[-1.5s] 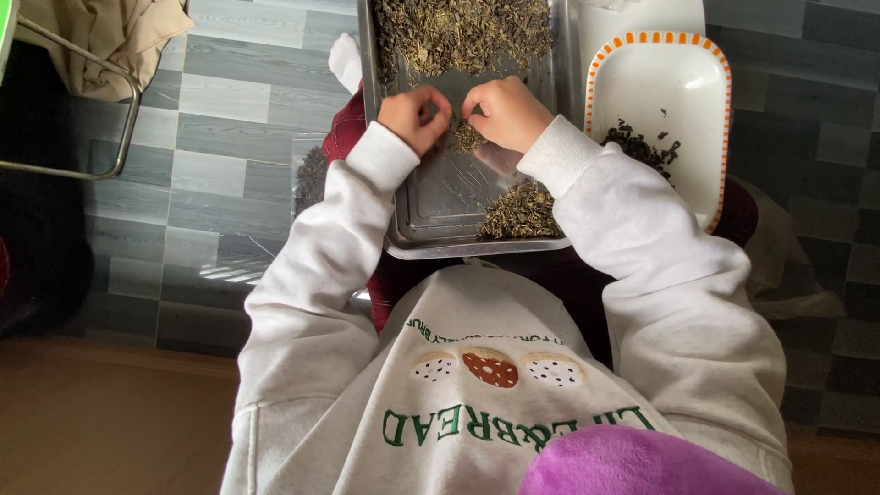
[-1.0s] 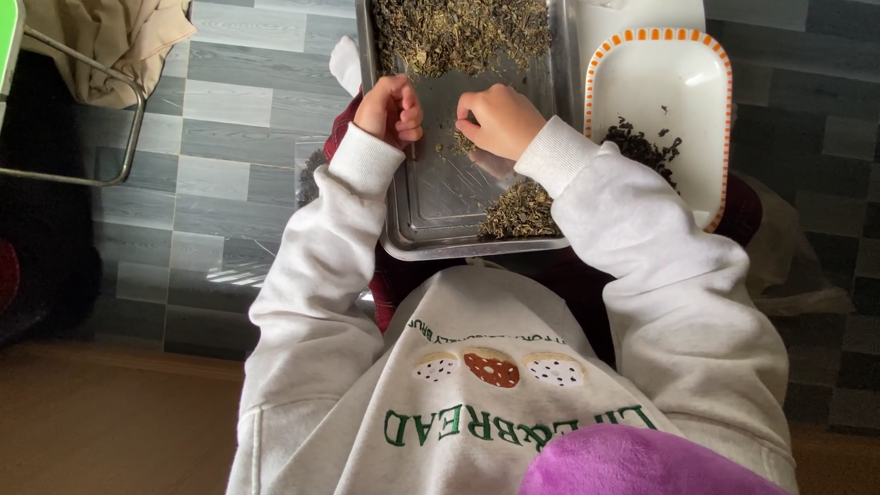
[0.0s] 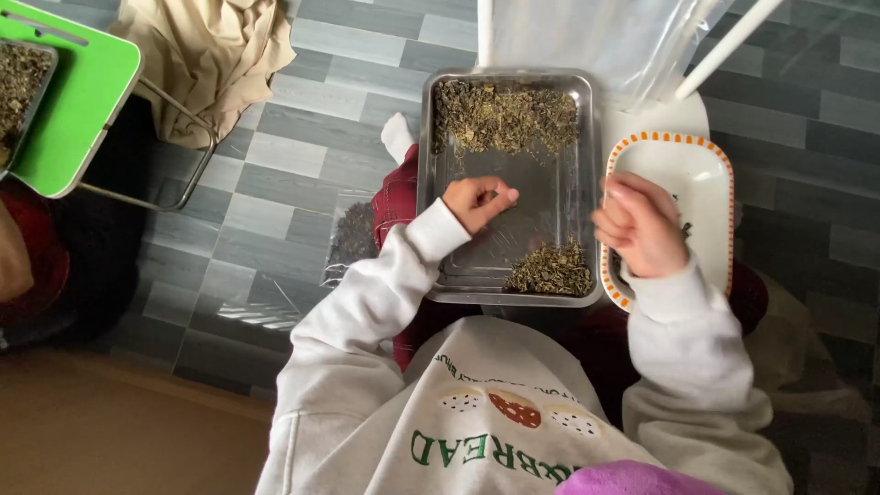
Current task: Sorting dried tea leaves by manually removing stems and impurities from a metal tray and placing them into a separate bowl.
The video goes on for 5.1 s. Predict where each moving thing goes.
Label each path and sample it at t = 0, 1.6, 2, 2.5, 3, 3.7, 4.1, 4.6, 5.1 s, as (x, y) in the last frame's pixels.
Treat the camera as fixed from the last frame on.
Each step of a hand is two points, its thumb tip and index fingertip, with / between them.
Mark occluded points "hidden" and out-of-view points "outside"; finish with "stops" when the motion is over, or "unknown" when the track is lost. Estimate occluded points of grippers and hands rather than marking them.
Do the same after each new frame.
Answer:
left hand: (516, 195)/(512, 200) (727, 261)/(769, 224) (621, 239)/(628, 216) (511, 173)/(518, 150) (500, 184)/(500, 179) (558, 177)/(549, 169) (644, 264)/(670, 250) (531, 218)/(507, 173) (565, 264)/(560, 223)
right hand: (614, 189)/(615, 200) (746, 226)/(799, 236) (802, 313)/(778, 248) (565, 305)/(574, 262) (576, 303)/(582, 270) (593, 304)/(603, 272) (598, 309)/(605, 278) (554, 324)/(559, 281) (553, 310)/(563, 274)

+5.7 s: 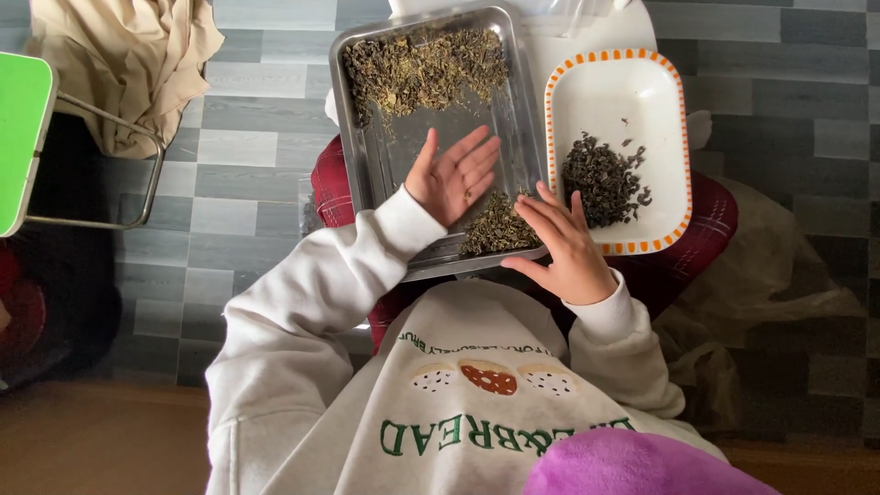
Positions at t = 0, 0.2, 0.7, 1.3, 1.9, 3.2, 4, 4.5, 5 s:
pinch of dried tea leaves: hidden hidden hidden hidden hidden (424, 27) (431, 155) (437, 163) (433, 177)
left hand: (430, 134)/(485, 131) (426, 140)/(499, 137) (440, 146)/(504, 139) (542, 250)/(564, 214) (457, 108)/(448, 55) (445, 32)/(446, 15) (440, 150)/(440, 141) (442, 141)/(454, 141) (437, 140)/(449, 133)
right hand: (500, 267)/(514, 208) (473, 265)/(483, 200) (482, 255)/(484, 223) (564, 229)/(559, 157) (527, 226)/(519, 203) (547, 220)/(538, 200) (543, 220)/(532, 205) (535, 219)/(526, 203) (492, 161)/(477, 153)

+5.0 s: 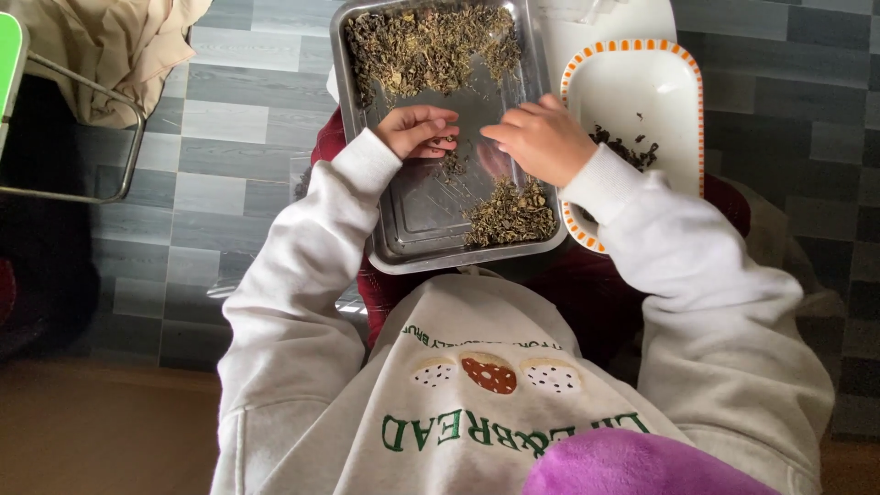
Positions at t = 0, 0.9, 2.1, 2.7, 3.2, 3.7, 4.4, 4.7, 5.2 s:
left hand: (444, 123)/(457, 116) (443, 154)/(453, 120) (438, 154)/(462, 124) (431, 127)/(438, 109) (436, 148)/(441, 114) (467, 167)/(473, 136) (577, 192)/(604, 166) (534, 135)/(558, 127) (407, 140)/(421, 114)
right hand: (502, 148)/(486, 138) (474, 139)/(478, 142) (463, 143)/(456, 149) (455, 131)/(455, 125) (462, 135)/(465, 135) (572, 172)/(573, 178) (620, 162)/(613, 167) (619, 162)/(601, 158) (603, 212)/(609, 221)

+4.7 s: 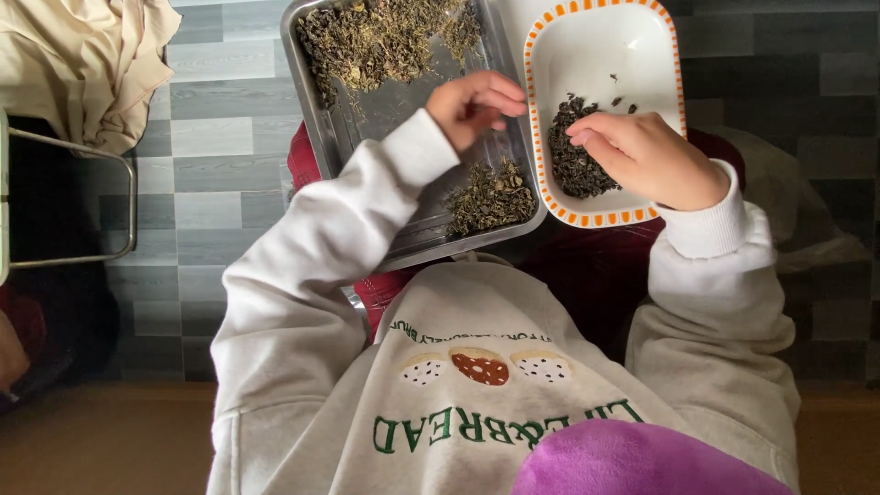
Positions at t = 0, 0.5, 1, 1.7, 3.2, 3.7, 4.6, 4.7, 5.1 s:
left hand: (498, 116)/(520, 105) (375, 137)/(384, 109) (428, 165)/(425, 150) (416, 153)/(425, 140) (426, 166)/(425, 163) (391, 127)/(393, 130) (422, 147)/(419, 143) (423, 146)/(420, 141) (421, 140)/(417, 134)
right hand: (587, 135)/(570, 132) (569, 192)/(577, 200) (459, 164)/(455, 159) (437, 144)/(443, 144) (442, 160)/(440, 161) (474, 112)/(472, 116) (431, 151)/(430, 146) (436, 149)/(434, 144) (430, 148)/(425, 143)

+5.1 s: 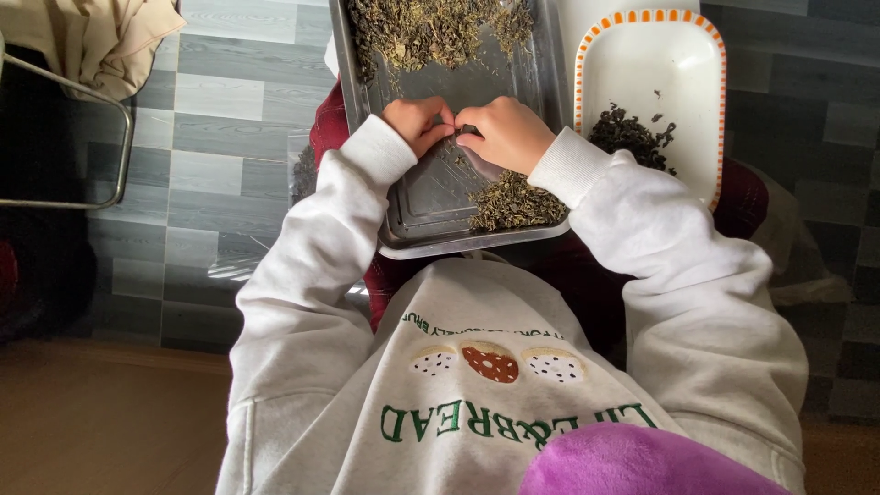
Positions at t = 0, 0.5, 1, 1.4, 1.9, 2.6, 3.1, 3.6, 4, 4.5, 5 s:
left hand: (452, 129)/(449, 123) (429, 97)/(425, 104) (412, 107)/(412, 106) (413, 76)/(404, 107) (406, 76)/(395, 105) (624, 74)/(628, 112) (609, 128)/(656, 149) (491, 128)/(498, 103) (526, 195)/(541, 172) (525, 216)/(522, 172) (488, 60)/(571, 40)
right hand: (464, 138)/(460, 132) (491, 98)/(490, 109) (463, 144)/(459, 145) (462, 152)/(463, 158) (562, 115)/(557, 112) (694, 150)/(670, 140) (593, 182)/(652, 123) (516, 259)/(536, 190) (515, 260)/(538, 194) (516, 258)/(539, 194) (552, 140)/(560, 108)

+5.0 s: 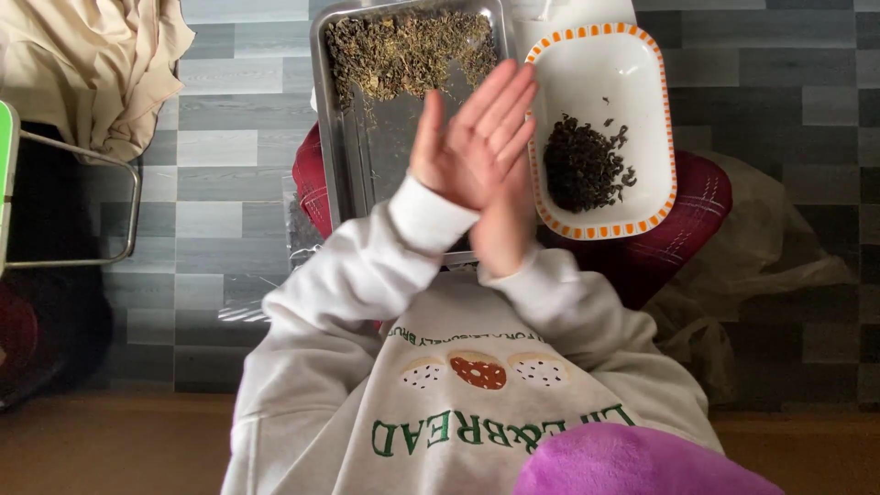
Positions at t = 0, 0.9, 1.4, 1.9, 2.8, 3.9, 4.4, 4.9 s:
pinch of dried tea leaves: hidden hidden hidden (367, 25) (424, 149) stops
left hand: (423, 88)/(503, 61) (427, 107)/(414, 41) (417, 58)/(415, 37) (399, 27)/(394, 26) (422, 123)/(429, 128) (415, 146)/(419, 122) (419, 150)/(420, 125) (415, 142)/(417, 124)
right hand: (500, 152)/(508, 122) (427, 322)/(405, 302) (431, 316)/(411, 298) (432, 313)/(412, 297) (440, 303)/(422, 283) (447, 136)/(442, 131) (438, 141)/(439, 140) (437, 121)/(436, 124)

